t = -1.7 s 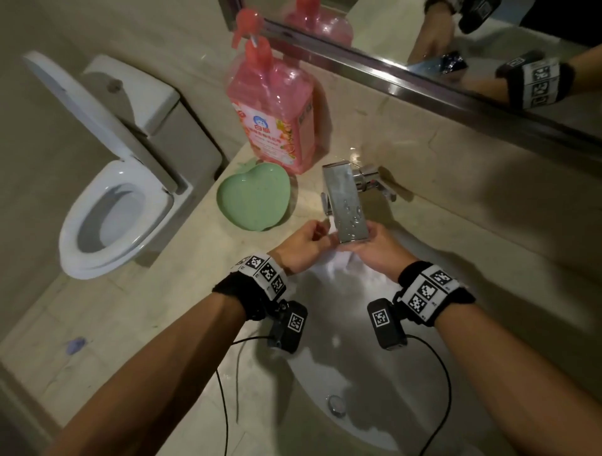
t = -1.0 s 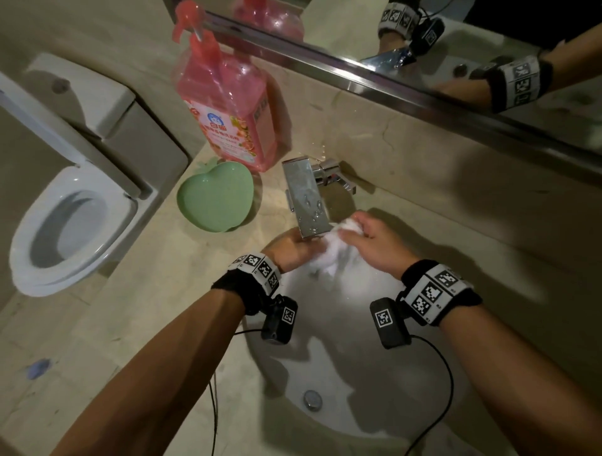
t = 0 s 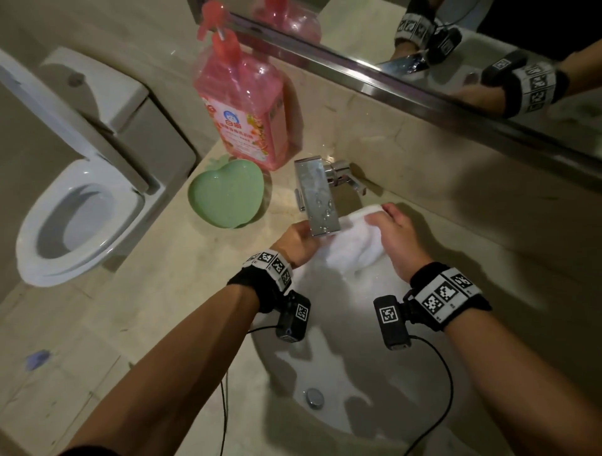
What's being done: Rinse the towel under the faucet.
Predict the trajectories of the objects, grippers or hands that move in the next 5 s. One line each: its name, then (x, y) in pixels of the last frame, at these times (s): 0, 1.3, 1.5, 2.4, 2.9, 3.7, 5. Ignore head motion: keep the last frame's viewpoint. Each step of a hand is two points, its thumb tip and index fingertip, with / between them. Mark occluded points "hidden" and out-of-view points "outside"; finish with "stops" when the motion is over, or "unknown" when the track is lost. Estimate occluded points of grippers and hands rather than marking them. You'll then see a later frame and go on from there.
small white towel: (353, 243) (337, 261) (334, 261) (330, 262) (348, 259) (296, 253) (320, 257)
left hand: (332, 233)/(334, 224) (334, 252)/(338, 253) (323, 261)/(331, 261) (307, 250)/(288, 241) (331, 236)/(337, 230) (282, 219)/(281, 232) (303, 240)/(299, 238)
right hand: (366, 215)/(368, 211) (346, 246)/(336, 235) (316, 276)/(315, 242) (375, 238)/(350, 224) (380, 235)/(374, 240) (309, 237)/(306, 233) (332, 259)/(332, 247)

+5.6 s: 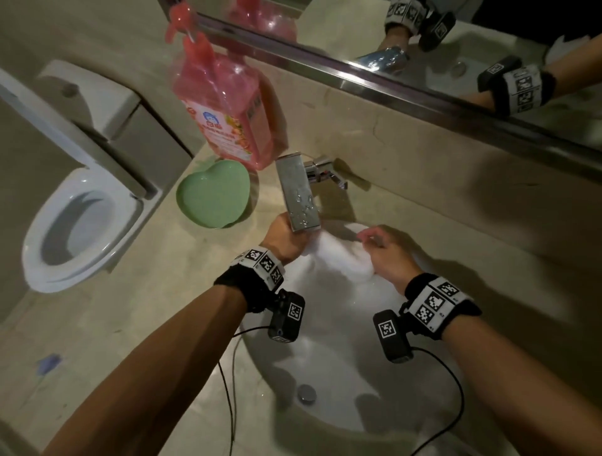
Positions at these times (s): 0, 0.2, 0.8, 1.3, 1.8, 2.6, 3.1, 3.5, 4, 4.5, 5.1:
small white towel: (340, 252) (320, 252) (311, 248) (326, 250) (304, 250) (325, 253) (299, 242) (328, 246) (302, 245) (307, 247) (328, 248)
left hand: (319, 225)/(316, 224) (296, 256)/(300, 236) (284, 227)/(287, 235) (293, 225)/(300, 220) (279, 248)/(283, 241) (305, 277)/(307, 253) (284, 239)/(283, 240) (317, 224)/(318, 225) (278, 210)/(277, 239) (293, 252)/(297, 233) (306, 267)/(307, 242)
right hand: (362, 238)/(357, 237) (327, 264)/(327, 242) (321, 217)/(323, 211) (338, 269)/(339, 235) (314, 240)/(308, 223) (322, 272)/(323, 248) (312, 246)/(316, 243) (345, 235)/(340, 230) (320, 223)/(317, 229) (307, 263)/(306, 240) (331, 257)/(342, 230)

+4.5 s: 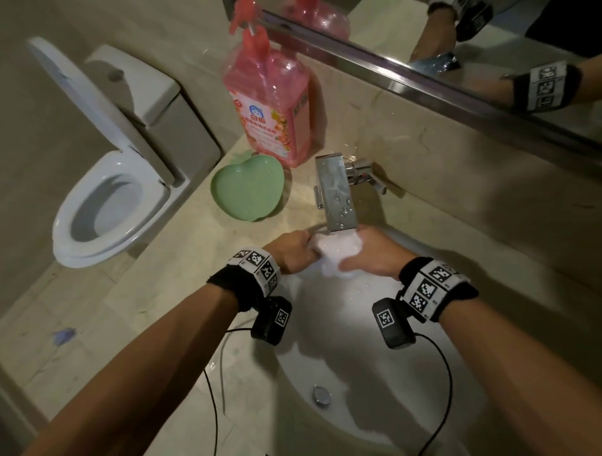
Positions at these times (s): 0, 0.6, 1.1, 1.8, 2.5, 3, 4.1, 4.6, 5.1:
small white towel: (336, 249) (357, 252) (328, 255) (363, 251) (311, 250) (348, 247) (352, 250) (336, 254) (339, 256)
left hand: (322, 252)/(327, 234) (333, 269)/(334, 244) (309, 231)/(296, 230) (342, 237)/(344, 217) (301, 223)/(295, 240) (355, 280)/(347, 240) (346, 251)/(340, 239) (325, 240)/(322, 250) (332, 263)/(351, 243)
right hand: (334, 265)/(335, 242) (360, 261)/(373, 235) (339, 239)/(348, 225) (375, 234)/(374, 231) (316, 248)/(324, 248) (360, 252)/(357, 232) (346, 258)/(349, 248) (335, 271)/(340, 248) (348, 262)/(343, 236)

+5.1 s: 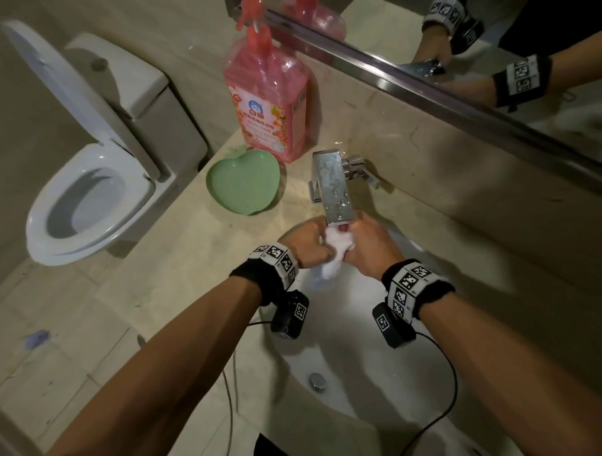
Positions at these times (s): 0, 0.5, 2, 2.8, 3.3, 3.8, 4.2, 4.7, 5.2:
small white towel: (335, 248) (345, 240) (351, 242) (349, 237) (317, 233) (336, 250) (347, 244) (326, 242) (335, 247)
left hand: (329, 254)/(346, 235) (336, 241)/(327, 222) (350, 245)/(344, 236) (346, 245)/(350, 235) (317, 228)/(311, 222) (337, 240)/(337, 225) (337, 227)/(342, 216) (315, 233)/(310, 224) (311, 225)/(312, 235)
right hand: (342, 253)/(338, 229) (361, 239)/(358, 235) (343, 261)/(348, 232) (339, 246)/(344, 229) (310, 250)/(319, 229) (347, 235)/(338, 228) (357, 240)/(351, 242) (344, 244)/(338, 242) (351, 240)/(346, 233)

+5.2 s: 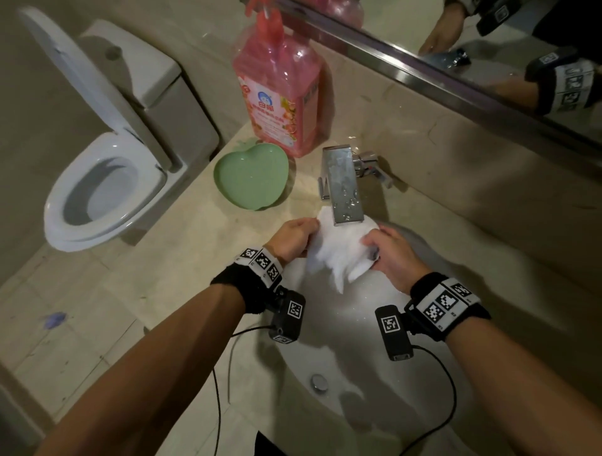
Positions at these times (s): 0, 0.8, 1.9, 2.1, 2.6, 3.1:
small white towel: (341, 247) (351, 242) (341, 244) (327, 244) (339, 237) (366, 240)
left hand: (318, 223)/(318, 234) (332, 227)/(334, 227) (293, 214)/(296, 206) (294, 216)/(292, 210) (329, 240)/(341, 238) (342, 249)/(339, 237)
right hand: (359, 241)/(354, 233) (372, 234)/(375, 239) (387, 227)/(381, 211) (358, 227)/(354, 215) (324, 252)/(332, 231) (382, 238)/(375, 220)

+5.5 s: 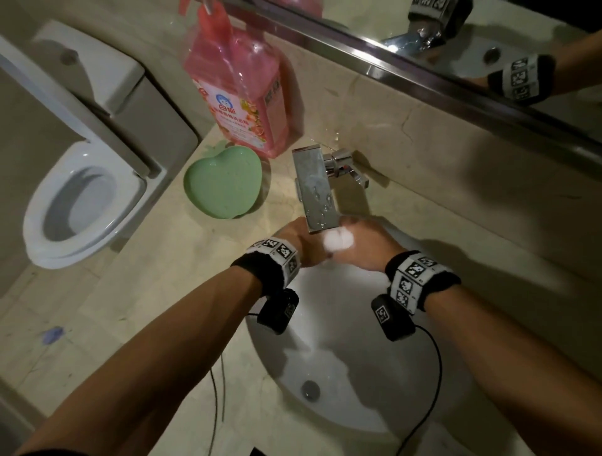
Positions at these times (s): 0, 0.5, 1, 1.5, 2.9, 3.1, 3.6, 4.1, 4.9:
small white towel: (338, 239) (313, 260) (338, 268) (341, 258) (337, 245) (333, 254) (331, 240) (336, 239) (313, 243)
left hand: (330, 248)/(323, 231) (309, 242)/(317, 243) (327, 257)/(324, 269) (310, 228)/(314, 224) (327, 271)/(327, 240) (325, 259)/(326, 235) (324, 249)/(317, 234) (330, 249)/(322, 231) (303, 239)/(299, 224)
right hand: (326, 259)/(336, 239) (301, 242)/(310, 241) (322, 253)/(322, 255) (351, 260)/(348, 251) (352, 249)/(337, 229) (334, 270)/(336, 234) (316, 263)/(331, 244) (327, 254)/(338, 242) (312, 257)/(323, 220)

